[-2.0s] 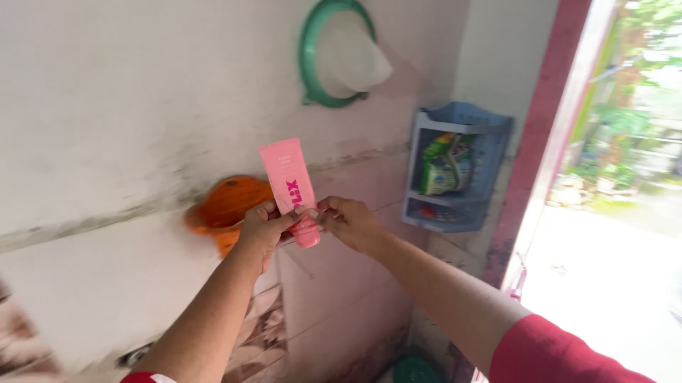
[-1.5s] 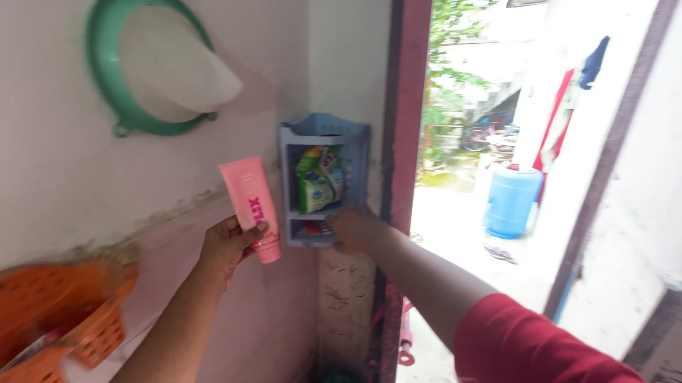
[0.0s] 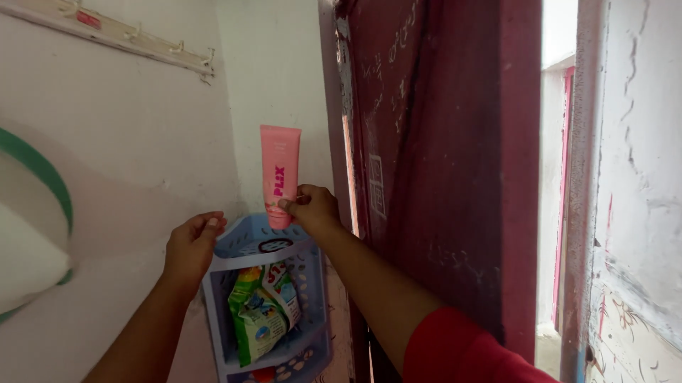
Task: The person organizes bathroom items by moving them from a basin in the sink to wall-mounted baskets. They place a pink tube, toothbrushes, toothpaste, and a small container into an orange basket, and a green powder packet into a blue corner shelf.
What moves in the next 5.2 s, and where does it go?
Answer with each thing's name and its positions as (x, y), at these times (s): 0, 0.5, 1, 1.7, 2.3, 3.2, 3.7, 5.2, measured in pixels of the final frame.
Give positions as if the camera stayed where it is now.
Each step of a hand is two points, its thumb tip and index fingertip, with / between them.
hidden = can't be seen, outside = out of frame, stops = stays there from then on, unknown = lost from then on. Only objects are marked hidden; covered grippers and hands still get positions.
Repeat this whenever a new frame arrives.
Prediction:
pink Plix tube: (280, 176) (252, 202) (261, 186) (265, 197) (263, 196) (272, 197) stops
left hand: (213, 220)/(220, 215) (225, 237)/(219, 221) (234, 234)/(227, 221) (245, 241)/(221, 218) (245, 240)/(220, 216) (225, 250)/(210, 220) (123, 343)/(110, 284) unknown
right hand: (281, 200)/(288, 196) (259, 227)/(267, 222) (268, 210)/(278, 204) (268, 220)/(280, 213) (266, 218)/(276, 213) (254, 204)/(279, 207) (210, 254)/(237, 240) unknown

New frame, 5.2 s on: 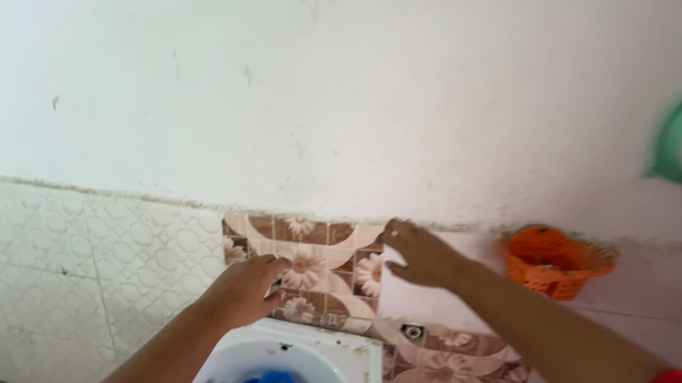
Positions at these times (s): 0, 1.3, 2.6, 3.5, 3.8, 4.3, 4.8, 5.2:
blue scrub brush: hidden (315, 354) outside outside outside outside outside outside
left hand: (279, 296)/(288, 265) (303, 380)/(311, 317) outside outside outside outside outside outside
right hand: (389, 267)/(380, 245) outside/(331, 330) outside outside outside outside outside outside

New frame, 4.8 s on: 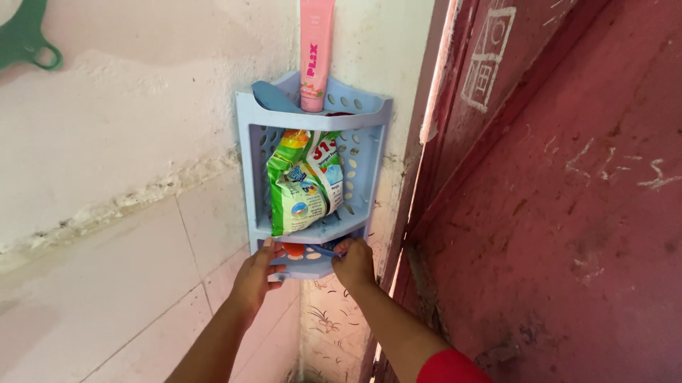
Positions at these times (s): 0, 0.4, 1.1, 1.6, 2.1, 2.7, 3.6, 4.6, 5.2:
left hand: (267, 241)/(282, 247) (257, 246)/(274, 253) (4, 380)/(90, 334) unknown
right hand: (337, 258)/(339, 252) (327, 264)/(329, 253) (182, 318)/(197, 295) unknown

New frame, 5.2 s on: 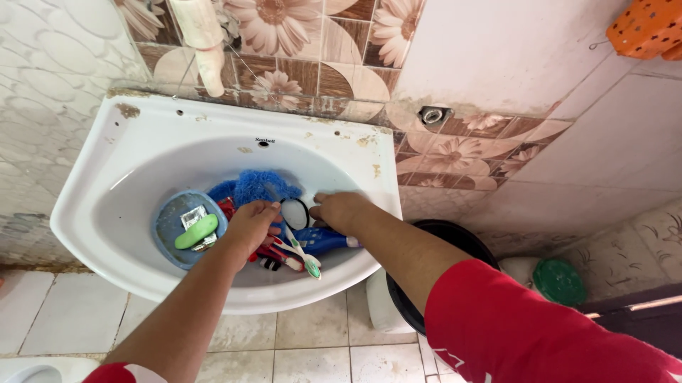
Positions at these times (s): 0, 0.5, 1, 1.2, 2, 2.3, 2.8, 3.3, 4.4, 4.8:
gray-brown scrubbing stone: (320, 201) (316, 173) (549, 138) outside outside outside outside outside outside outside
left hand: (277, 204)/(279, 210) (296, 163)/(304, 184) (511, 104)/(502, 154) outside/(669, 158) outside outside outside outside outside outside
right hand: (326, 224)/(318, 220) (322, 188)/(315, 161) (528, 181)/(538, 116) outside outside outside outside outside outside outside

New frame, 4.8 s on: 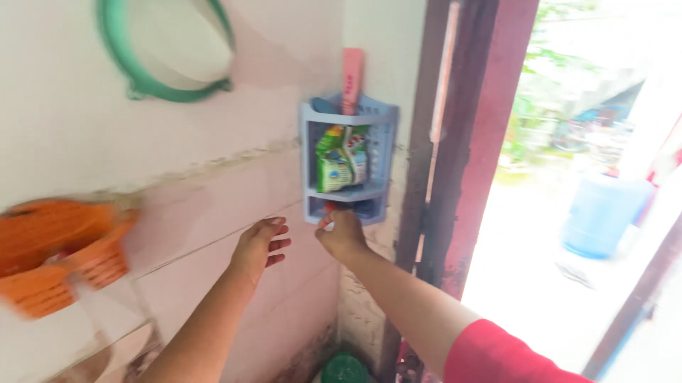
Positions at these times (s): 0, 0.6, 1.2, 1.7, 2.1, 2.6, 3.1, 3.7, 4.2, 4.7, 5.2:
small blue bottle with white cap: outside outside outside outside outside outside outside (37, 227) (102, 229) (104, 231) (95, 242)
left hand: (276, 222)/(285, 220) outside/(2, 295) outside outside outside outside outside outside (2, 292)/outside (0, 294)/outside outside
right hand: (317, 231)/(322, 225) (36, 267)/(38, 253) outside outside outside outside outside (15, 214)/(64, 191) (76, 222)/(110, 199) (95, 244)/(105, 196) (50, 247)/(48, 193)

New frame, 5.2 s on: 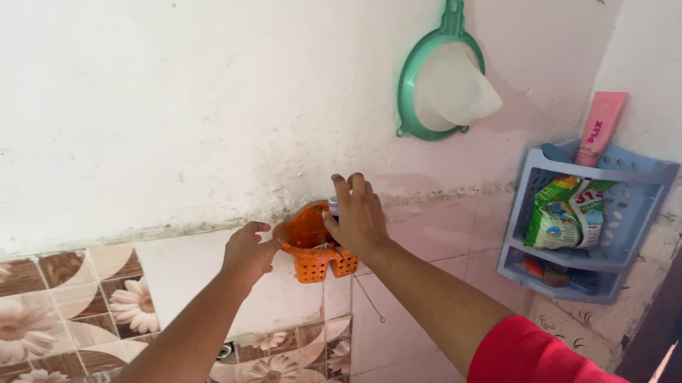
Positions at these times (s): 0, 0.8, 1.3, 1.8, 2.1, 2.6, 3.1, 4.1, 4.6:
green and white toothbrush: outside outside outside outside outside outside (265, 256) hidden hidden
left hand: (278, 242)/(268, 228) outside/(4, 353) outside outside outside (129, 375)/(137, 378) (259, 268)/(269, 265) (295, 237)/(279, 221) (298, 237)/(281, 219)
right hand: (328, 218)/(337, 180) (94, 305)/(91, 289) outside outside outside (134, 382)/(149, 371) (299, 234)/(301, 228) (352, 205)/(344, 179) (351, 231)/(348, 205)

